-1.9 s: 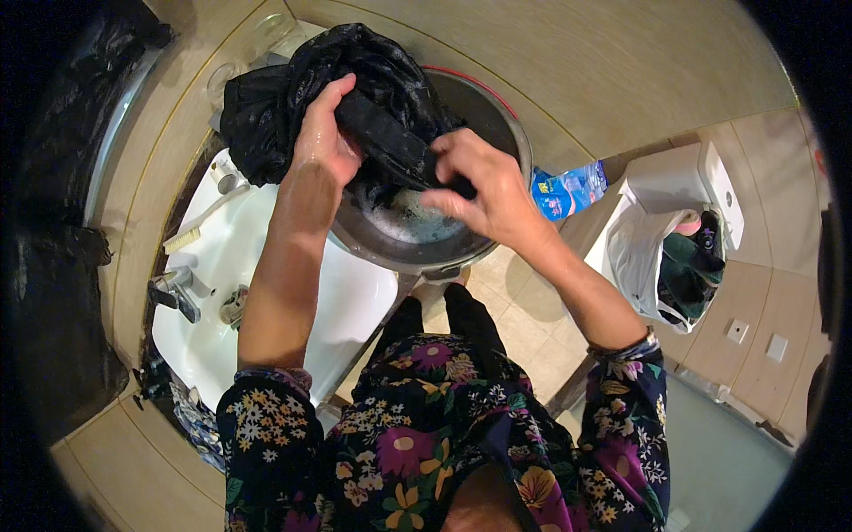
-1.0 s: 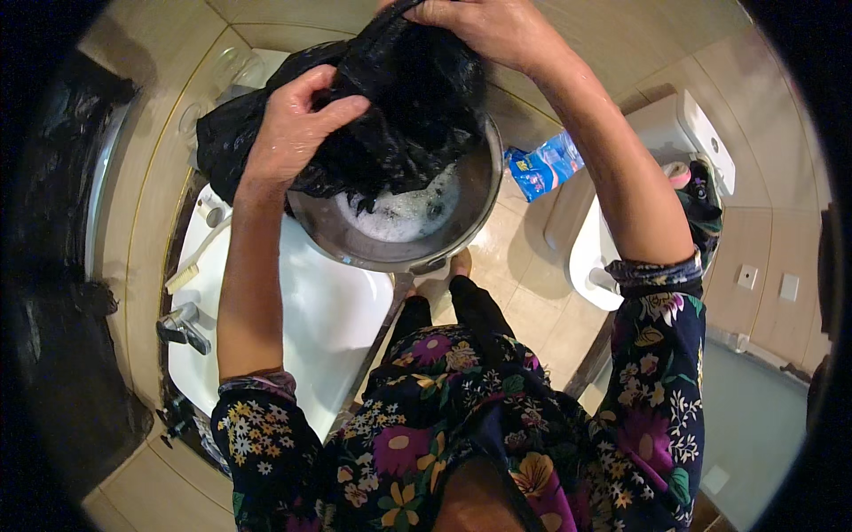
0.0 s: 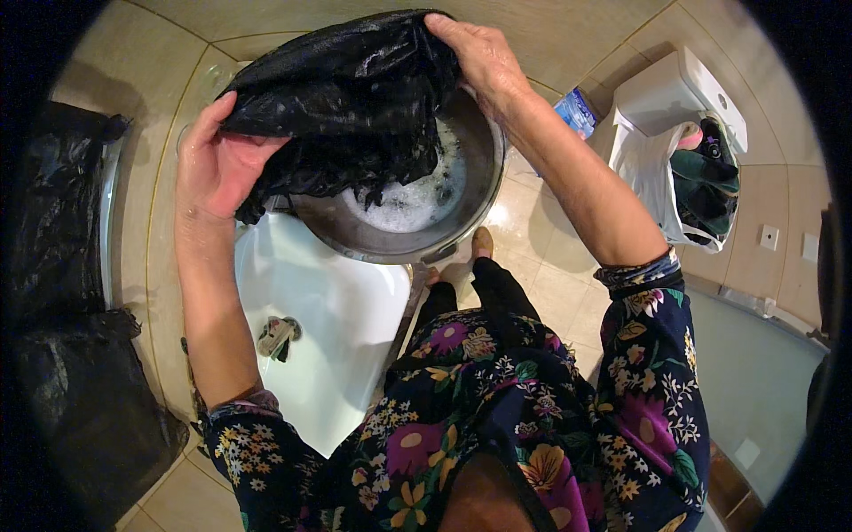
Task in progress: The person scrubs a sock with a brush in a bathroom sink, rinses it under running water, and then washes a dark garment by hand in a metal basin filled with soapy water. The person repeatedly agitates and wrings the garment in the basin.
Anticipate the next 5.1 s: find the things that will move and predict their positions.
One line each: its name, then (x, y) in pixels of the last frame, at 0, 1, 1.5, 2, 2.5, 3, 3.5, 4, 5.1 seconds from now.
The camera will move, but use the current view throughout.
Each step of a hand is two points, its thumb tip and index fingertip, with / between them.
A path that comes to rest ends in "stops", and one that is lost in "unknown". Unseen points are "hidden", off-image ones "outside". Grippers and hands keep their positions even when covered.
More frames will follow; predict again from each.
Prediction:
wet black garment: (343, 109) (331, 111) (313, 130) (315, 129) (293, 138) (295, 129) (267, 134) (340, 133) (361, 171)
left hand: (228, 97)/(263, 78) (207, 155)/(205, 149) (124, 187)/(142, 177) (185, 174)/(134, 137) (155, 190)/(149, 168) (125, 203)/(147, 179) (83, 195)/(92, 183) (320, 160)/(310, 153) (323, 149)/(310, 140)
right hand: (427, 24)/(419, 43) outside outside outside outside outside (411, 159)/(414, 129) (367, 65)/(371, 79) (384, 136)/(395, 141)

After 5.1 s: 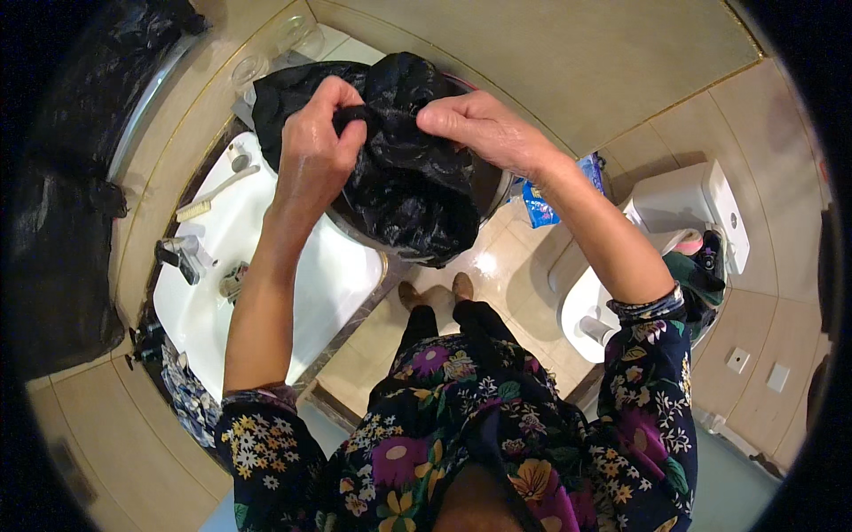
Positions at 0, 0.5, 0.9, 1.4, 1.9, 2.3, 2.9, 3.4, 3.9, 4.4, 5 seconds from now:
wet black garment: (386, 149) (394, 128) (383, 121) (392, 111) (389, 118) (376, 126) (352, 130) (366, 128) (374, 153) (373, 139) (363, 139)
left hand: (364, 118)/(356, 105) (397, 204)/(394, 188) (323, 143)/(316, 138) (300, 126)/(318, 123) (271, 109)/(288, 104) (257, 89)/(254, 103) (221, 97)/(225, 95) (248, 135)/(238, 110) (334, 234)/(332, 229) (353, 185)/(350, 169) (391, 197)/(377, 190)
right hand: (417, 127)/(424, 138) (470, 34)/(475, 39) (478, 63)/(470, 71) (520, 46)/(523, 38) outside (502, 16)/(496, 5) (448, 134)/(455, 97) (498, 53)/(492, 43) (501, 200)/(491, 184) (453, 139)/(456, 127) (432, 122)/(430, 109)

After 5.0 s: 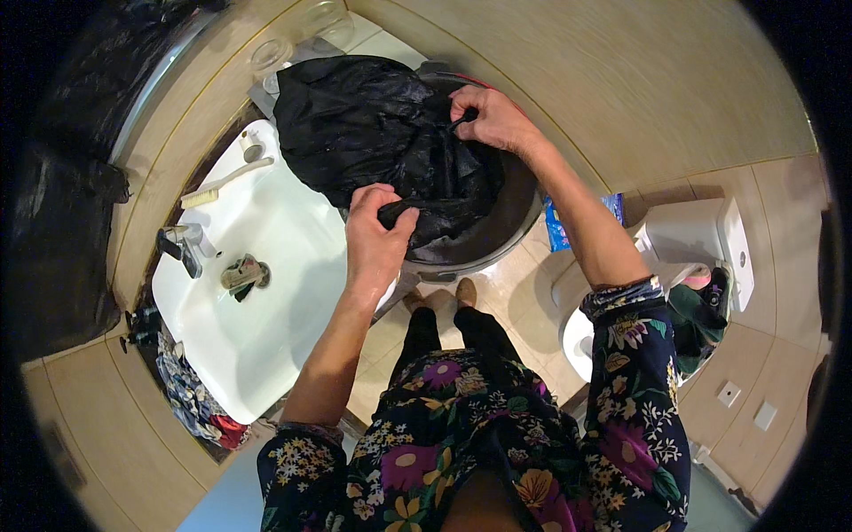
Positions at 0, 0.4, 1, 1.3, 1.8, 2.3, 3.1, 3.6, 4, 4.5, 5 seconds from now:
wet black garment: (386, 146) (386, 150) (411, 159) (409, 164) (376, 119) (374, 125) (379, 129) (384, 136) (380, 139) (385, 131) (379, 137)
left hand: (411, 212)/(397, 202) (426, 222)/(412, 212) (411, 240)/(402, 219) (390, 237)/(383, 214) (359, 122)/(393, 118) (388, 128)/(404, 128) (387, 111)/(401, 126) (378, 127)/(406, 120) (401, 118)/(416, 122) (380, 125)/(396, 129) (395, 130)/(419, 129)
right hand: (460, 134)/(459, 121) (511, 140)/(518, 127) (543, 189)/(518, 154) (544, 201)/(532, 180) (404, 163)/(396, 131) (374, 140)/(392, 148) (413, 177)/(432, 155) (390, 125)/(405, 122) (433, 105)/(455, 106) (332, 172)/(354, 166) (405, 118)/(424, 117)

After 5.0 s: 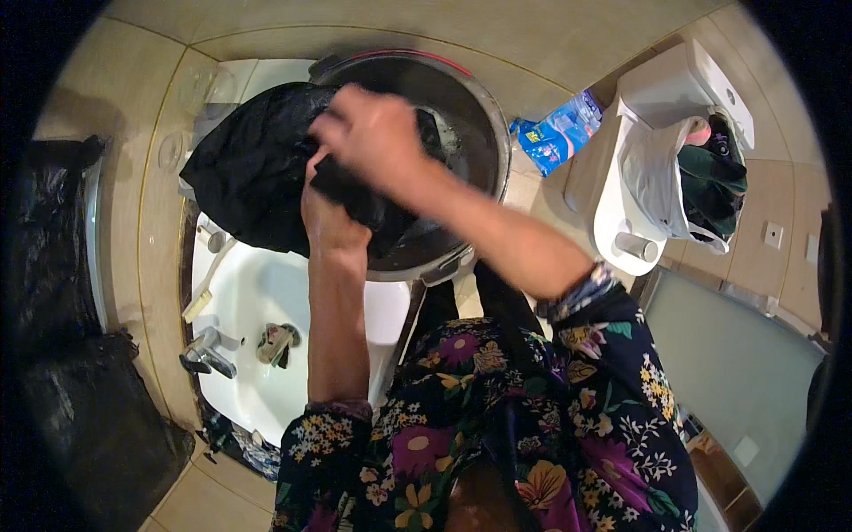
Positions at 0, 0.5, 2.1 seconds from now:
left hand: (318, 149)/(341, 132) (316, 154)/(317, 146) (290, 188)/(281, 172)
right hand: (318, 135)/(336, 121) (359, 68)/(374, 65) (303, 262)/(308, 249)

